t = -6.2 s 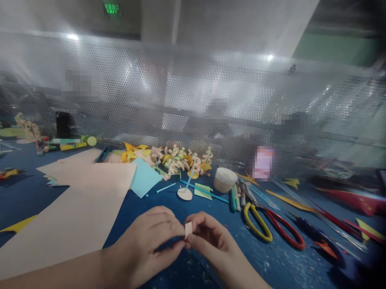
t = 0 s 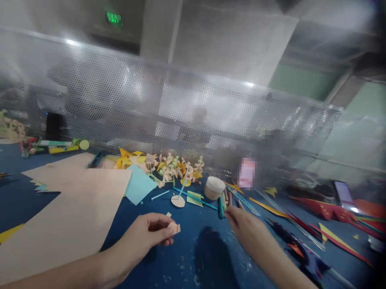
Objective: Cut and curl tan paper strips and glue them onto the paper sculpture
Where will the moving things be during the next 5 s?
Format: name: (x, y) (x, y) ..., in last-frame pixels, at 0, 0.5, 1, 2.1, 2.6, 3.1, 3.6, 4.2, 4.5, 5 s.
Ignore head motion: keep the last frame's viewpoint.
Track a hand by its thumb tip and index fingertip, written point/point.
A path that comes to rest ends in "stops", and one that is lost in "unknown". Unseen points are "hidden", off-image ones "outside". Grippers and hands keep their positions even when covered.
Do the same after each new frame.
small folded tan paper star: (174, 229) (180, 244) (182, 248) (181, 248) (182, 251) (183, 254) (181, 251) (183, 259) (182, 253) (181, 255)
scissors with yellow and red handles: (234, 204) (250, 230) stops
left hand: (179, 226)/(178, 229) (186, 246)/(182, 242) (188, 246)/(187, 247) (185, 246)/(186, 247) (187, 248)/(187, 251) (187, 252)/(190, 252) (187, 253)/(187, 251) (187, 256)/(190, 257) (187, 255)/(188, 254) (186, 254)/(186, 254)
right hand: (225, 214)/(220, 222) (184, 244)/(185, 245) (183, 252)/(187, 245) (183, 252)/(185, 251) (180, 260)/(186, 257) (184, 264)/(187, 248) (183, 249)/(186, 246) (181, 265)/(187, 247) (182, 259)/(188, 245) (181, 256)/(186, 245)

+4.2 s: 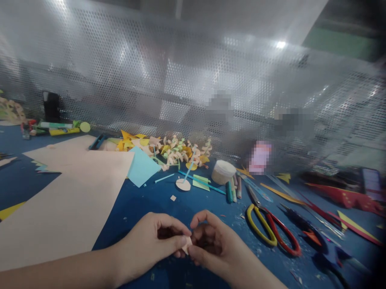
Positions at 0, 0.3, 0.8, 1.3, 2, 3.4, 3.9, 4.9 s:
small folded tan paper star: (187, 244) (186, 238) (186, 241) (186, 242) (185, 241) (185, 234) (185, 234) (188, 236)
left hand: (192, 242)/(195, 242) (192, 241)/(193, 239) (190, 239)/(190, 239) (189, 243)/(191, 246) (185, 242)/(192, 248) (189, 244)/(189, 238) (190, 239)/(187, 235) (193, 233)/(189, 232)
right hand: (185, 251)/(192, 232) (186, 246)/(193, 230) (185, 243)/(191, 230) (186, 253)/(189, 229) (188, 246)/(190, 234) (185, 233)/(191, 234) (185, 234)/(188, 242) (188, 236)/(189, 240)

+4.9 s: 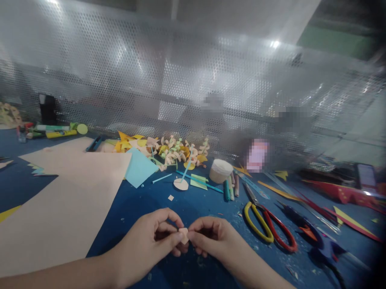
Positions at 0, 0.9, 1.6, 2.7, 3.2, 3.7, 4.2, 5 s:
small folded tan paper star: (184, 235) (184, 238) (180, 240) (184, 227) (183, 229) (182, 230) stops
left hand: (189, 231)/(185, 231) (188, 239)/(185, 238) (187, 244)/(183, 244) (186, 232)/(182, 227) (185, 239)/(182, 230) (185, 240)/(182, 231) (186, 240)/(186, 229) (186, 243)/(183, 230)
right hand: (184, 235)/(186, 239) (184, 240)/(186, 245) (184, 245)/(186, 249) (191, 235)/(184, 226) (191, 236)/(190, 239) (195, 235)/(190, 238) (193, 234)/(189, 237) (193, 238)/(188, 241)

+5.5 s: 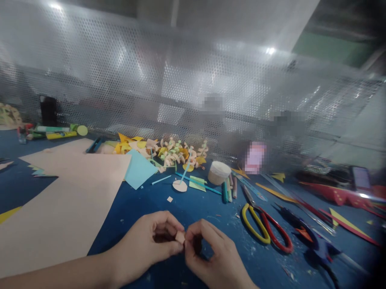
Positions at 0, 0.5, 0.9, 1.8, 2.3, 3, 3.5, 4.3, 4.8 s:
small folded tan paper star: (180, 238) (182, 242) (179, 230) (182, 241) (184, 235) (185, 244) (182, 234) (183, 243) (186, 238)
left hand: (184, 247)/(183, 238) (185, 253)/(186, 246) (185, 240)/(185, 232) (181, 251)/(184, 245) (187, 237)/(190, 233) (186, 258)/(193, 250) (182, 244)/(183, 233) (186, 253)/(187, 244) (185, 245)/(189, 226)
right hand: (194, 242)/(188, 246) (195, 246)/(188, 251) (193, 237)/(187, 241) (198, 243)/(190, 248) (195, 238)/(190, 242) (198, 245)/(191, 257) (196, 236)/(189, 240) (198, 244)/(188, 252) (200, 240)/(193, 249)

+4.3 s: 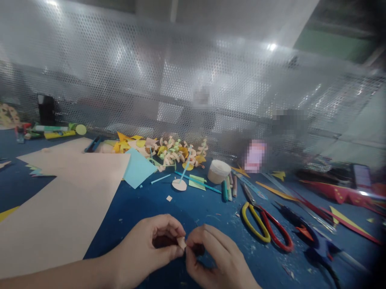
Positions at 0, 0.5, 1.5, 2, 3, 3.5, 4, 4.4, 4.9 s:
small folded tan paper star: (182, 242) (185, 238) (181, 233) (184, 248) (183, 234) (186, 248) (184, 238) (184, 240) (184, 243)
left hand: (184, 253)/(185, 244) (184, 244)/(187, 225) (184, 238)/(188, 228) (182, 251)/(194, 255) (181, 241)/(185, 234) (182, 252)/(191, 252) (181, 235)/(188, 241) (179, 238)/(185, 243) (176, 241)/(181, 248)
right hand: (197, 243)/(187, 251) (199, 239)/(192, 249) (193, 235)/(187, 239) (197, 247)/(189, 257) (195, 236)/(189, 239) (198, 247)/(193, 254) (194, 239)/(190, 243) (193, 243)/(189, 244) (194, 243)/(189, 248)

